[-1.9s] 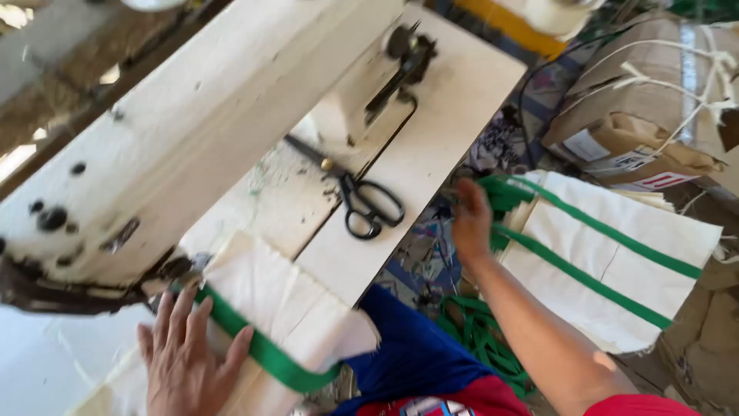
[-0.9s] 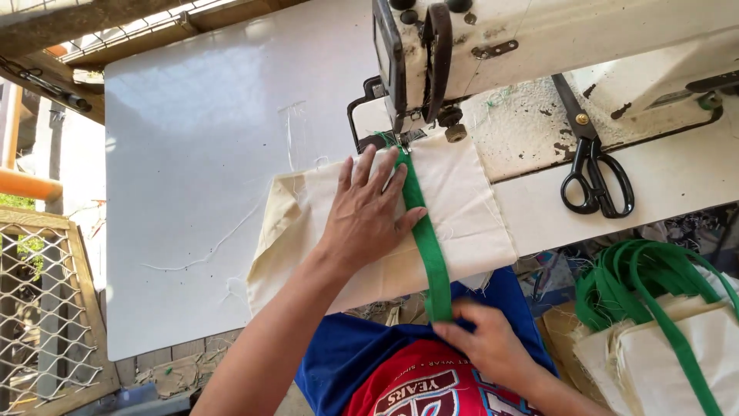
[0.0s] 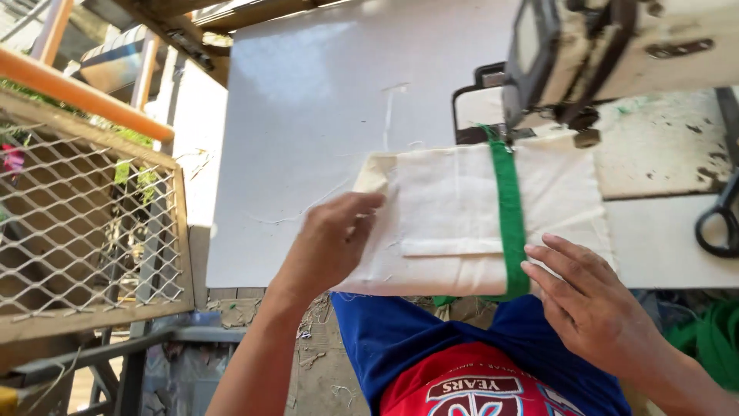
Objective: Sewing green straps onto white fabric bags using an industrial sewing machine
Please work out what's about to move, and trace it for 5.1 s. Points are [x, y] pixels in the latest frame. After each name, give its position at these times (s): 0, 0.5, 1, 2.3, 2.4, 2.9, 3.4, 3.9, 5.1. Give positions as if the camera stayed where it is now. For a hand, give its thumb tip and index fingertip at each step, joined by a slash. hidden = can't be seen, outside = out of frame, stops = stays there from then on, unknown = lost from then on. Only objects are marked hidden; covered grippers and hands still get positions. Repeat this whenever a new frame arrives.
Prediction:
white fabric bag panel: [468, 220] [464, 219] [466, 220] [476, 212] [476, 211] [475, 209] [468, 208] [467, 211] [470, 205]
green strap: [512, 231] [512, 223] [516, 225] [518, 216] [517, 214] [516, 216] [516, 209] [521, 215] [518, 221]
left hand: [366, 217]/[384, 201] [405, 233]/[406, 212] [411, 256]/[423, 245] [521, 230]/[511, 180] [522, 230]/[511, 180] [523, 232]/[511, 187] [522, 213]/[508, 170] [510, 208]/[509, 220] [521, 254]/[513, 218]
right hand: [539, 292]/[523, 265] [526, 302]/[512, 268] [525, 298]/[516, 270] [533, 294]/[525, 261] [532, 296]/[525, 260] [533, 300]/[527, 263] [526, 275]/[522, 241] [554, 300]/[550, 286] [541, 307]/[526, 288]

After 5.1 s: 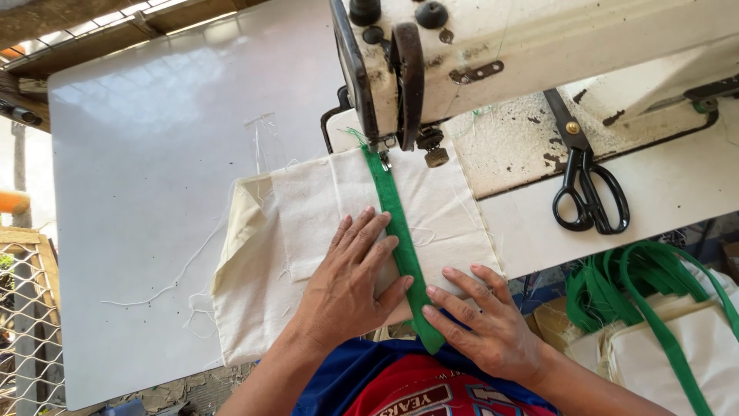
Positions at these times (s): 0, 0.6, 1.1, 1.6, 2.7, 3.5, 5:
white fabric bag panel: [352, 237] [354, 244] [332, 206] [336, 209] [342, 202] [349, 197] [330, 166]
green strap: [402, 243] [402, 240] [385, 194] [388, 196] [391, 202] [392, 204] [381, 181]
left hand: [410, 277]/[397, 241] [419, 290]/[399, 261] [398, 226]/[377, 205] [393, 199]/[373, 167] [401, 238]/[387, 195] [412, 264]/[393, 208] [397, 214]/[383, 174]
right hand: [442, 324]/[424, 310] [438, 334]/[424, 307] [414, 269]/[401, 239] [413, 273]/[403, 219] [435, 293]/[411, 283] [431, 302]/[416, 291] [422, 243]/[405, 237]

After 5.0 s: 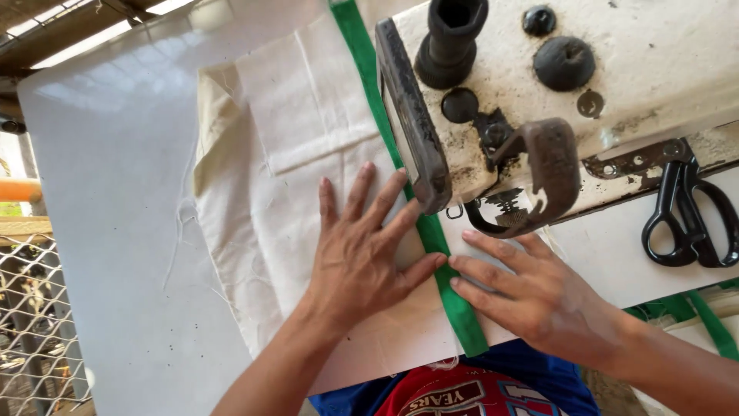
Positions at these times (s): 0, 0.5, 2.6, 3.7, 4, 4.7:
white fabric bag panel: [358, 196] [315, 136] [331, 143] [340, 282] [364, 304] [359, 293]
green strap: [421, 214] [415, 197] [415, 167] [426, 195] [397, 216] [432, 201]
left hand: [443, 259]/[422, 202] [420, 201]/[399, 141] [350, 79]/[366, 43] [325, 258]/[271, 202] [335, 311]/[263, 258] [295, 303]/[215, 252]
right hand: [475, 294]/[452, 284] [462, 237]/[434, 213] [735, 196]/outside outside [629, 136]/[638, 169] [461, 266]/[459, 190]

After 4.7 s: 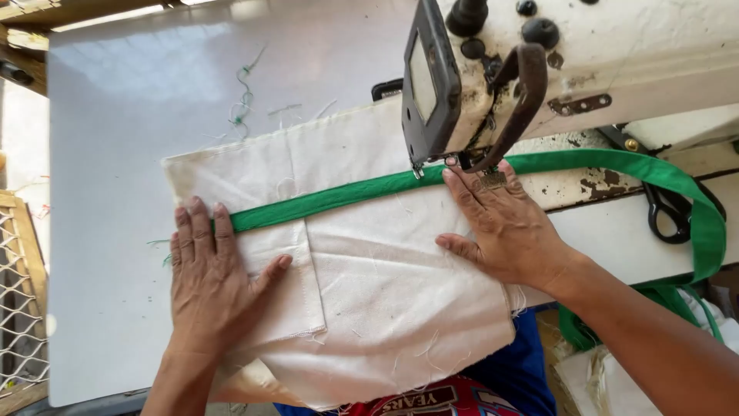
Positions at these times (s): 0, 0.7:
white fabric bag panel: [346, 254] [342, 236]
green strap: [421, 178] [399, 171]

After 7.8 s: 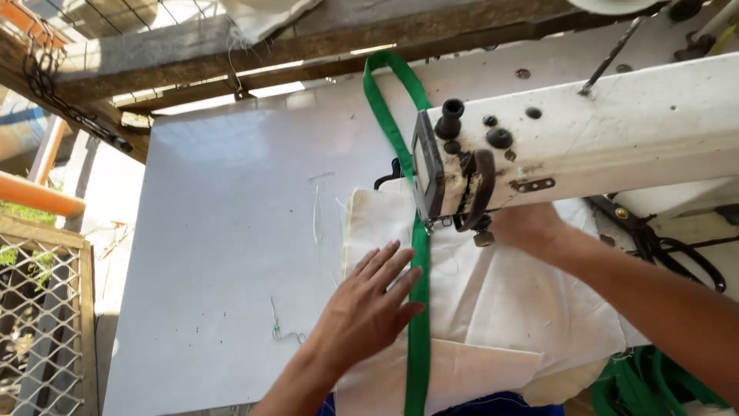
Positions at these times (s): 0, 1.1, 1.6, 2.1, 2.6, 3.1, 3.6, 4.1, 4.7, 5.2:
white fabric bag panel: [473, 306] [491, 290] [490, 287] [480, 270] [460, 252] [465, 249] [468, 249] [467, 249] [457, 251] [459, 252]
green strap: [420, 248] [429, 257] [430, 249] [429, 247] [426, 241] stops
left hand: [422, 307]/[422, 275] [442, 293]/[429, 254] [440, 269]/[429, 238] [458, 335]/[444, 288] [445, 286]/[432, 237] [460, 341]/[438, 290] [456, 354]/[464, 332] [457, 354]/[470, 349] [458, 356]/[481, 353] [454, 355]/[472, 339]
right hand: [484, 184]/[476, 182] [455, 321]/[439, 286] [452, 294]/[439, 265] [460, 340]/[451, 306] [447, 288]/[439, 254] [503, 295]/[498, 252] [535, 263]/[543, 239] [530, 250]/[539, 246] [479, 315]/[482, 264] [482, 315]/[484, 260]

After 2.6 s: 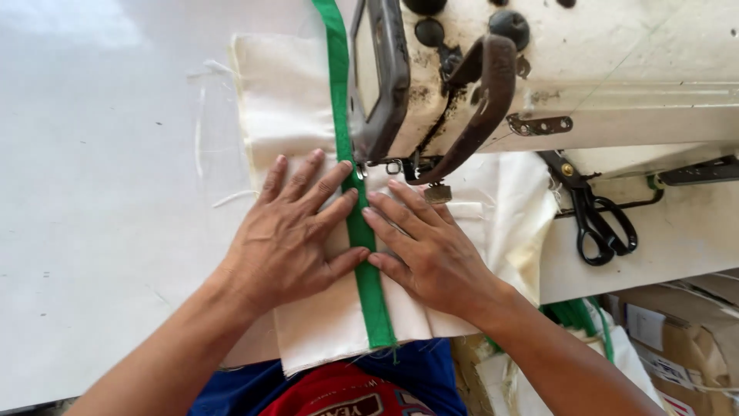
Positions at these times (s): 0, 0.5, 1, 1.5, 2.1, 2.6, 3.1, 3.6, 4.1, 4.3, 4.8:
white fabric bag panel: [393, 208] [399, 204] [402, 203] [401, 203] [389, 207] [391, 207] [395, 208] [398, 206] [401, 207] [396, 198] [383, 184]
green strap: [351, 191] [350, 192] [353, 187] [355, 185] [354, 189] [353, 190] [353, 184] [347, 175] stops
left hand: [370, 250]/[360, 184] [381, 316]/[361, 253] [375, 330]/[387, 307] [376, 332]/[392, 328] [377, 336]/[404, 333] [373, 335]/[395, 315] [381, 335]/[364, 253] [383, 340]/[368, 240] [381, 340]/[368, 244] [378, 328]/[366, 232] [381, 300]/[366, 203]
right hand: [372, 252]/[366, 208] [435, 260]/[436, 211] [473, 224]/[484, 197] [469, 209]/[480, 204] [405, 282]/[416, 223] [408, 281]/[419, 219] [380, 279]/[380, 220] [384, 280]/[371, 223] [385, 282]/[371, 225] [383, 270]/[369, 216] [379, 242]/[367, 190]

